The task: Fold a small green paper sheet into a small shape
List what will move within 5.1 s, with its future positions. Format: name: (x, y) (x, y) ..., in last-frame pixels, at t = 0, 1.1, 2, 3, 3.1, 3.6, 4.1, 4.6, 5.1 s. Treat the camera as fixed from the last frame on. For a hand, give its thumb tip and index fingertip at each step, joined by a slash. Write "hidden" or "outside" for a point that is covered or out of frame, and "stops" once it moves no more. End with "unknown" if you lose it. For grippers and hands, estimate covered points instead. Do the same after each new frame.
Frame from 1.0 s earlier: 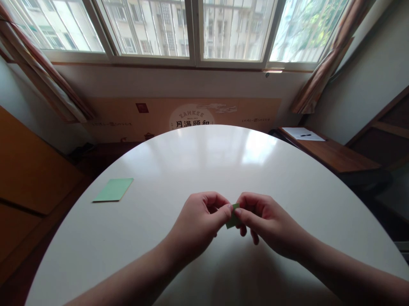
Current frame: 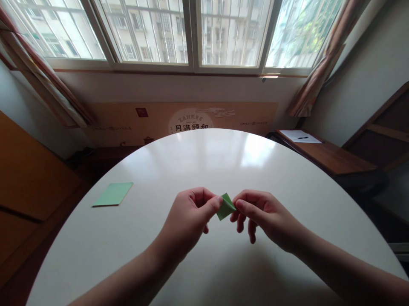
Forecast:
small folded green paper: (226, 207) (230, 207) (233, 221) (228, 209) (229, 209) stops
left hand: (224, 200)/(219, 211) (228, 197)/(228, 215) (236, 214)/(231, 226) (233, 206)/(234, 218) (234, 206)/(233, 218) (235, 208)/(234, 219) (232, 209)/(232, 220) (232, 211)/(234, 221) (233, 211)/(235, 224)
right hand: (234, 204)/(231, 216) (233, 205)/(237, 217) (233, 209)/(233, 217) (234, 212)/(232, 204) (234, 211)/(232, 205) (234, 216)/(232, 205) (230, 216)/(231, 211) (232, 213)/(237, 216) (233, 211)/(238, 218)

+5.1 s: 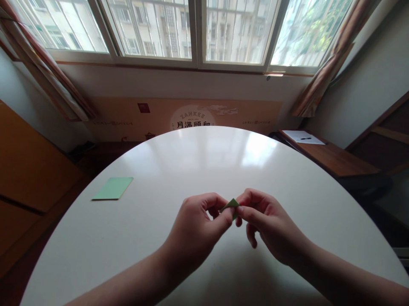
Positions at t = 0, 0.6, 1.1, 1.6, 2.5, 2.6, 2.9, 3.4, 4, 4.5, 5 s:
small folded green paper: (233, 208) (232, 207) (237, 212) (234, 216) (229, 202) (231, 204) (230, 208) (231, 201) (234, 199) (239, 207) (234, 200)
left hand: (235, 209)/(236, 223) (235, 206)/(231, 218) (235, 209)/(234, 217) (233, 209)/(234, 218) (228, 196)/(227, 205) (232, 200)/(229, 207) (233, 201)/(232, 210) (233, 203)/(230, 211) (238, 209)/(232, 216) (234, 209)/(232, 215) (234, 211)/(226, 218)
right hand: (234, 210)/(240, 217) (230, 213)/(236, 216) (234, 208)/(239, 216) (232, 214)/(237, 219) (233, 202)/(231, 205) (232, 204)/(232, 210) (230, 209)/(233, 214) (235, 201)/(236, 205) (233, 209)/(232, 192) (237, 216)/(230, 191) (235, 210)/(233, 183)

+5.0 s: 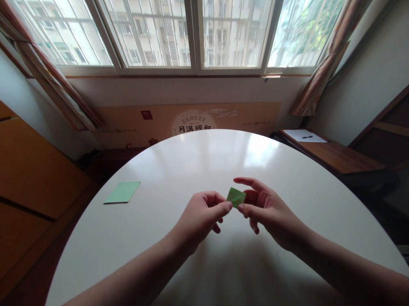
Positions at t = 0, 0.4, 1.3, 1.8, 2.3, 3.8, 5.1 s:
small folded green paper: (235, 198) (232, 202) (232, 205) (234, 205) (234, 199) (235, 201) (229, 207)
left hand: (235, 208)/(228, 215) (236, 214)/(233, 215) (231, 216)/(231, 222) (231, 216)/(229, 221) (234, 208)/(228, 216) (231, 203)/(231, 205) (231, 207)/(224, 211)
right hand: (236, 207)/(233, 182) (235, 207)/(232, 184) (236, 211)/(233, 182) (236, 210)/(235, 180) (236, 205)/(234, 180) (237, 205)/(241, 195) (230, 222)/(231, 219)

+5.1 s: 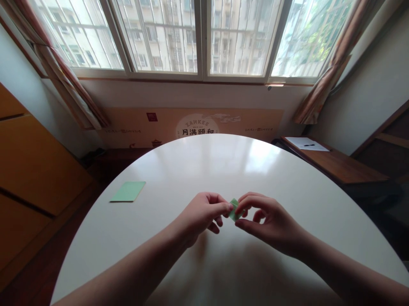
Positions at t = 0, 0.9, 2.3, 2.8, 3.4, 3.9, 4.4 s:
small folded green paper: (235, 210) (240, 200) (238, 205) (241, 206) (240, 207) stops
left hand: (236, 210)/(229, 213) (242, 209)/(239, 194) (244, 207)/(244, 205) (240, 209)/(244, 212) (242, 206)/(236, 202) (240, 207)/(237, 205) (235, 212)/(238, 216)
right hand: (236, 224)/(236, 221) (240, 207)/(241, 210) (242, 208)/(239, 198) (244, 204)/(243, 205) (242, 208)/(240, 210) (240, 209)/(239, 213) (240, 210)/(239, 215)

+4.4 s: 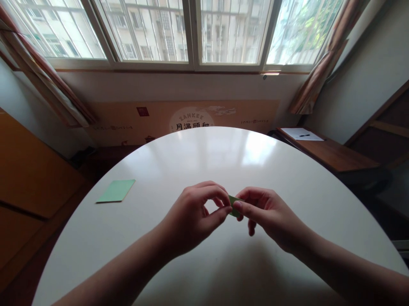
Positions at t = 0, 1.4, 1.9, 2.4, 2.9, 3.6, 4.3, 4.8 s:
small folded green paper: (235, 206) (236, 197) (233, 201) (231, 202) (231, 202) (230, 202) (231, 202) (234, 200)
left hand: (227, 209)/(231, 213) (236, 204)/(234, 197) (233, 198)/(235, 203) (234, 200)/(234, 206) (235, 198)/(231, 210) (234, 198)/(224, 210) (235, 198)/(228, 212) (237, 203)/(234, 216)
right hand: (232, 207)/(232, 211) (232, 205)/(234, 212) (233, 201)/(231, 212) (234, 197)/(236, 206) (232, 204)/(235, 212) (230, 203)/(234, 215) (230, 200)/(234, 213) (235, 198)/(242, 211)

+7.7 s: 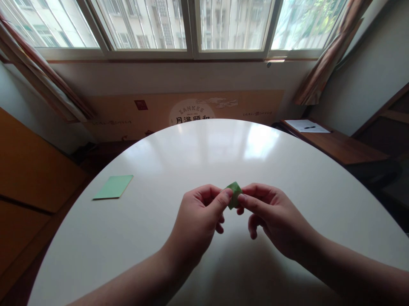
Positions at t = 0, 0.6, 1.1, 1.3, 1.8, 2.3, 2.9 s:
small folded green paper: (234, 195) (235, 197) (236, 199) (236, 200) (240, 201) (239, 203) (240, 198)
left hand: (235, 188)/(231, 209) (235, 193)/(234, 208) (236, 194)/(236, 210) (235, 194)/(233, 212) (239, 196)/(239, 208) (237, 198)/(237, 208) (242, 203)/(242, 214)
right hand: (237, 201)/(234, 203) (239, 196)/(234, 191) (239, 199)/(237, 202) (239, 200)/(236, 203) (238, 196)/(240, 206) (236, 199)/(238, 209) (241, 195)/(245, 205)

